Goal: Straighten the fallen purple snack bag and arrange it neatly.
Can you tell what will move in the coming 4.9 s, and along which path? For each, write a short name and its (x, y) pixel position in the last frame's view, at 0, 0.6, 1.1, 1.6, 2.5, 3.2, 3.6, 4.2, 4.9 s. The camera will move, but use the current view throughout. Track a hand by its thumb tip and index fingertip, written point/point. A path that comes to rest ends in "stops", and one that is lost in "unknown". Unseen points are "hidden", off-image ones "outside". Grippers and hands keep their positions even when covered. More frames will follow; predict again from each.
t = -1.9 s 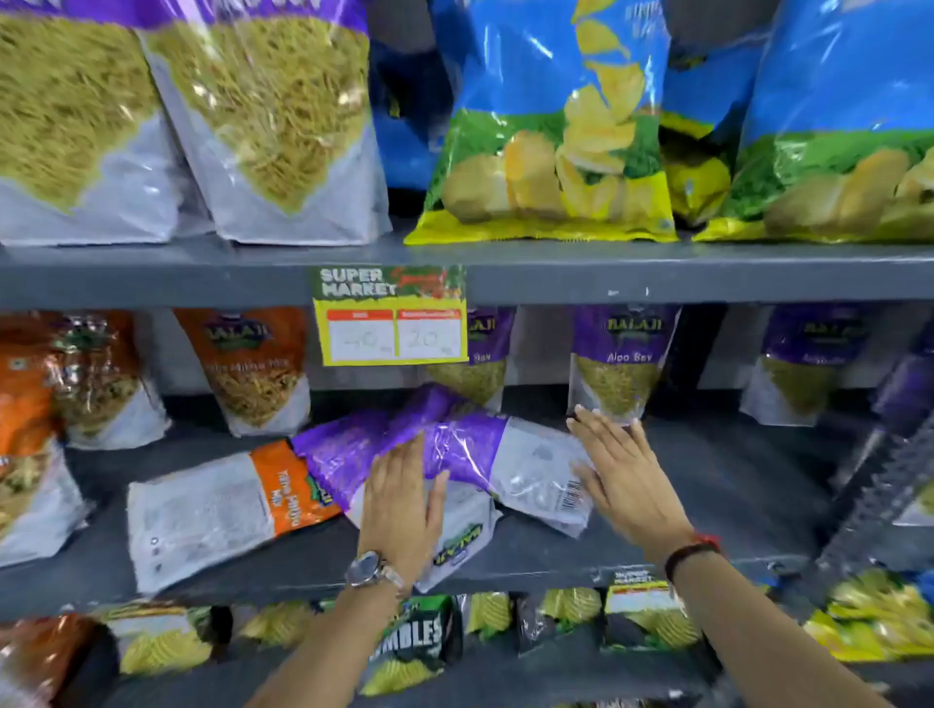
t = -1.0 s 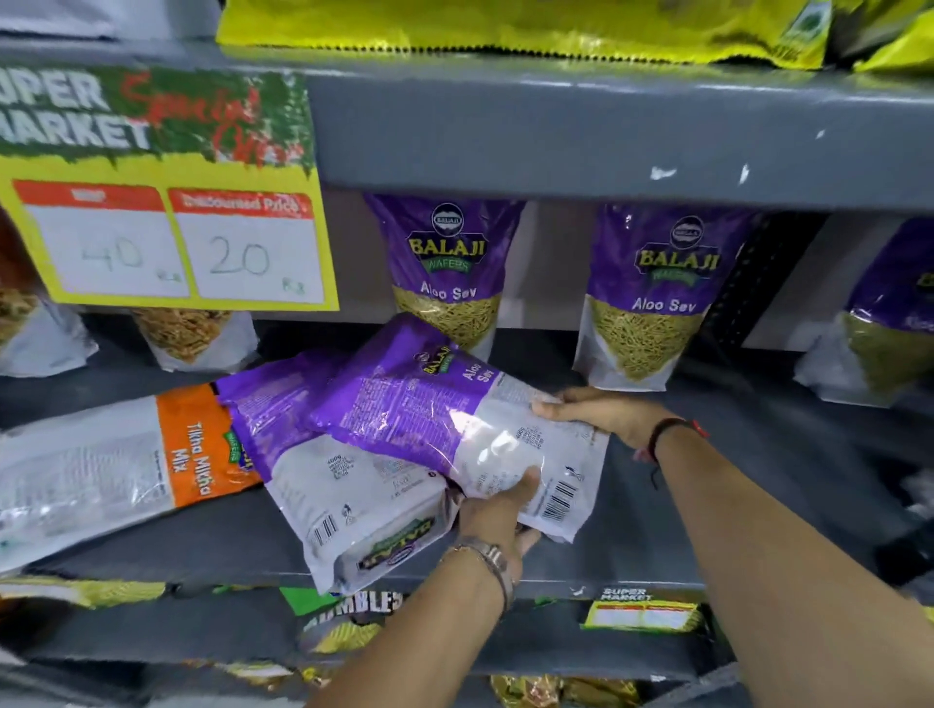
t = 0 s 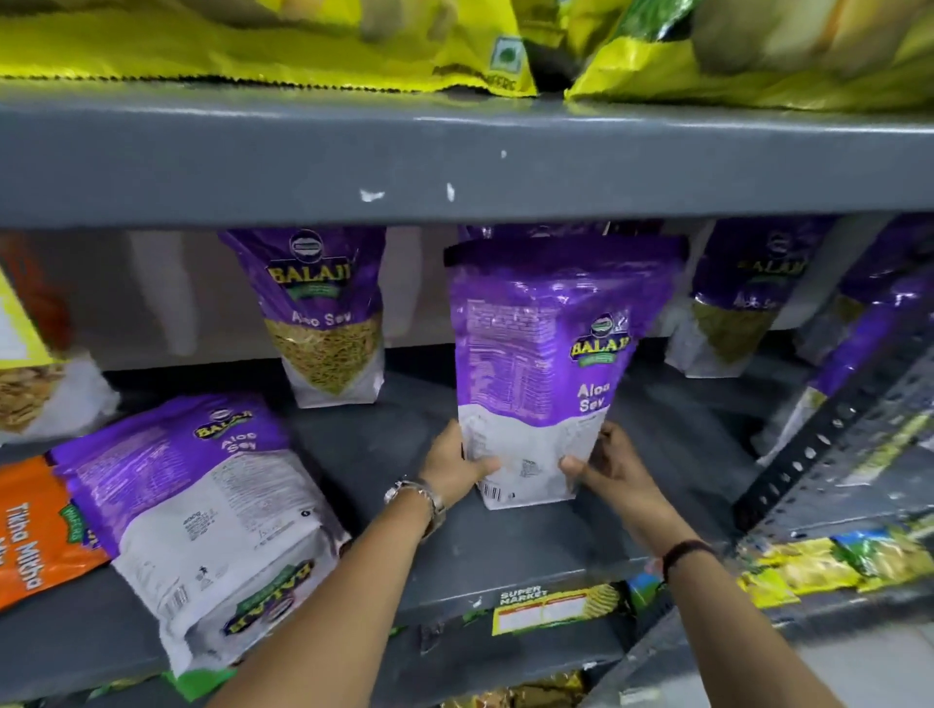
purple Aloo Sev snack bag: (543, 368) (556, 373) (555, 377) (535, 389) (567, 366) stops
purple Aloo Sev snack bag: (201, 518) (201, 518) (201, 518) (201, 518) (201, 518) (204, 508) (232, 443) (285, 384) (292, 380)
left hand: (498, 466)/(490, 430) (516, 467)/(468, 418) (599, 524)/(493, 419) (551, 474)/(501, 412) (459, 431)/(422, 379) (224, 522)/(212, 519) (232, 489)/(205, 449) (269, 485)/(228, 423) (323, 500)/(267, 434)
right hand: (557, 466)/(575, 427) (627, 430)/(599, 437) (575, 449)/(564, 426) (565, 479)/(566, 426) (533, 492)/(563, 477) (230, 516)/(273, 514) (282, 465)/(312, 427) (320, 472)/(344, 416) (357, 445)/(341, 440)

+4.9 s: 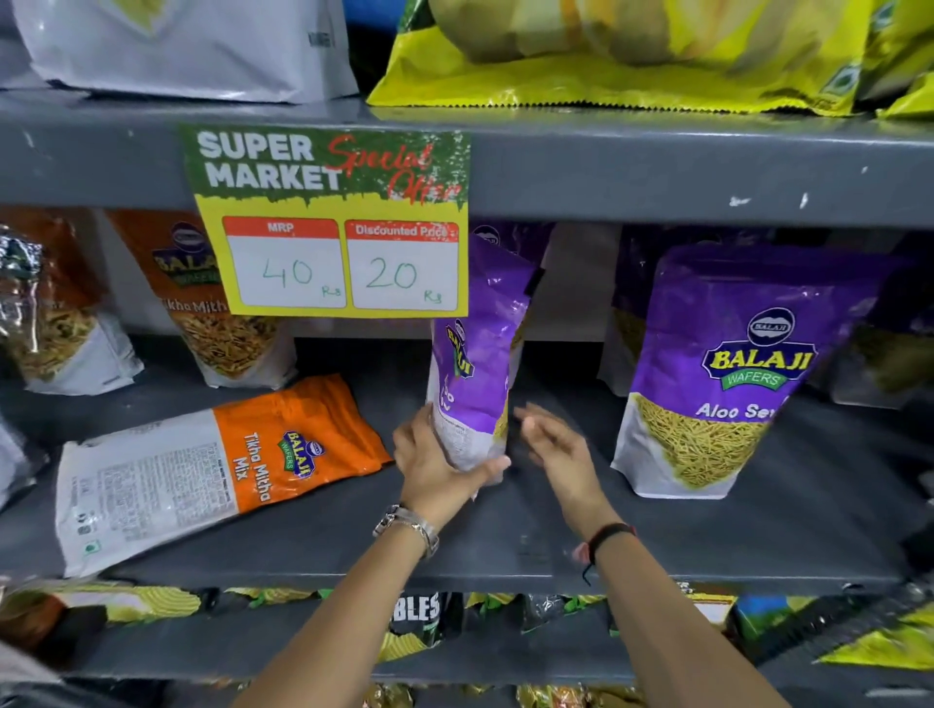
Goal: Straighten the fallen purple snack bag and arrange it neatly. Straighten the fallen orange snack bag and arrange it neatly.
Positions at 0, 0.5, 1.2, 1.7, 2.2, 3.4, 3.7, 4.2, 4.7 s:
purple Aloo Sev snack bag: (476, 358) (468, 357) (476, 357) (488, 356) (502, 355) stops
orange Tikha Mitha Mix snack bag: (212, 470) (212, 470) (212, 470) (212, 470) (258, 462) (284, 352) (282, 359) (250, 382) (251, 368)
left hand: (507, 465)/(440, 404) (423, 424)/(418, 408) (465, 457)/(431, 408) (450, 437)/(428, 388) (284, 410)/(277, 382) (189, 426)/(161, 388) (185, 435)/(170, 381) (183, 487)/(183, 410) (162, 445)/(161, 405)
right hand: (520, 423)/(505, 417) (494, 456)/(540, 385) (489, 450)/(526, 375) (487, 459)/(532, 419) (379, 492)/(385, 481) (221, 407)/(259, 357) (220, 446)/(244, 405) (222, 473)/(230, 426) (203, 464)/(264, 379)

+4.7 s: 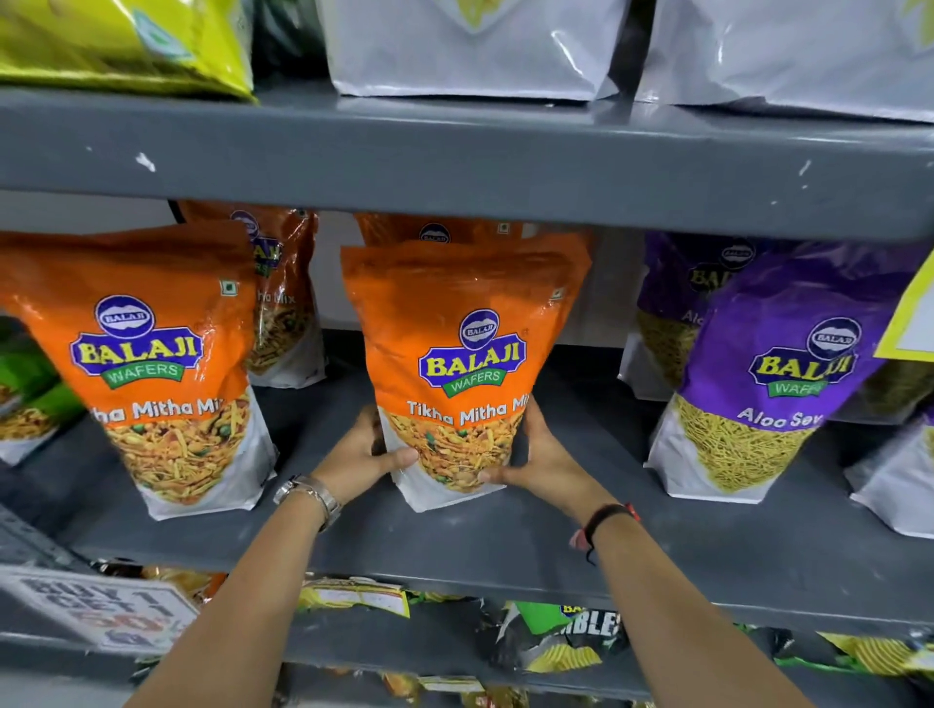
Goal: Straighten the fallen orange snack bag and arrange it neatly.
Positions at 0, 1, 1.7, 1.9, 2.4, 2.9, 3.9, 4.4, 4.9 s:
orange Tikha Mitha Mix snack bag: (464, 372) (468, 369) (418, 387) (413, 389) (413, 386) (413, 386) (413, 386) (413, 386) (427, 390)
left hand: (426, 450)/(410, 409) (430, 493)/(404, 426) (393, 517)/(368, 463) (391, 516)/(364, 461) (338, 532)/(323, 487) (160, 516)/(115, 454) (195, 507)/(144, 438) (358, 524)/(314, 456) (390, 527)/(367, 466)
right hand: (471, 473)/(504, 387) (462, 507)/(492, 440) (426, 527)/(464, 464) (423, 531)/(461, 464) (423, 558)/(445, 549) (205, 516)/(288, 426) (213, 526)/(269, 451) (428, 559)/(459, 559) (426, 529)/(458, 459)

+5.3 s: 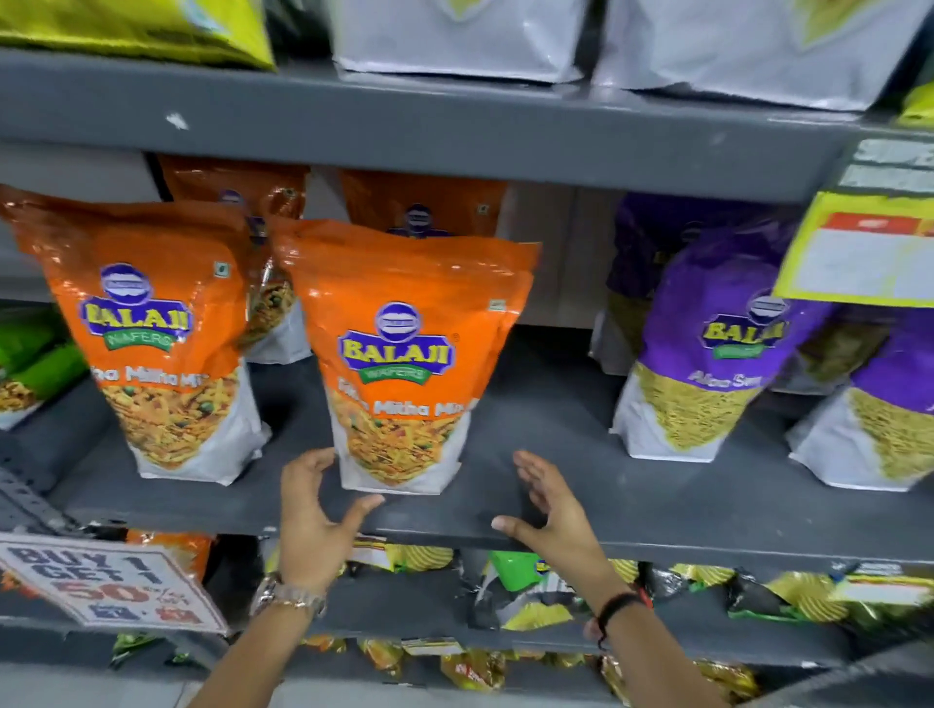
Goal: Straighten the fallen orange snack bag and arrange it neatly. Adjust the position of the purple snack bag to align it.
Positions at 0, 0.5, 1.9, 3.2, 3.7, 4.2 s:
purple Aloo Sev snack bag: (880, 419) (880, 419) (880, 419) (875, 370) (909, 392) (901, 394)
purple Aloo Sev snack bag: (718, 345) (718, 345) (737, 381) (720, 375) stops
left hand: (391, 486)/(345, 441) (663, 485)/(599, 409) (684, 491)/(640, 433) (876, 489)/(789, 414) (905, 503)/(844, 443) (907, 511)/(848, 452)
right hand: (491, 523)/(512, 454) (716, 482)/(753, 437) (726, 501)/(740, 449) (903, 496)/outside outside outside

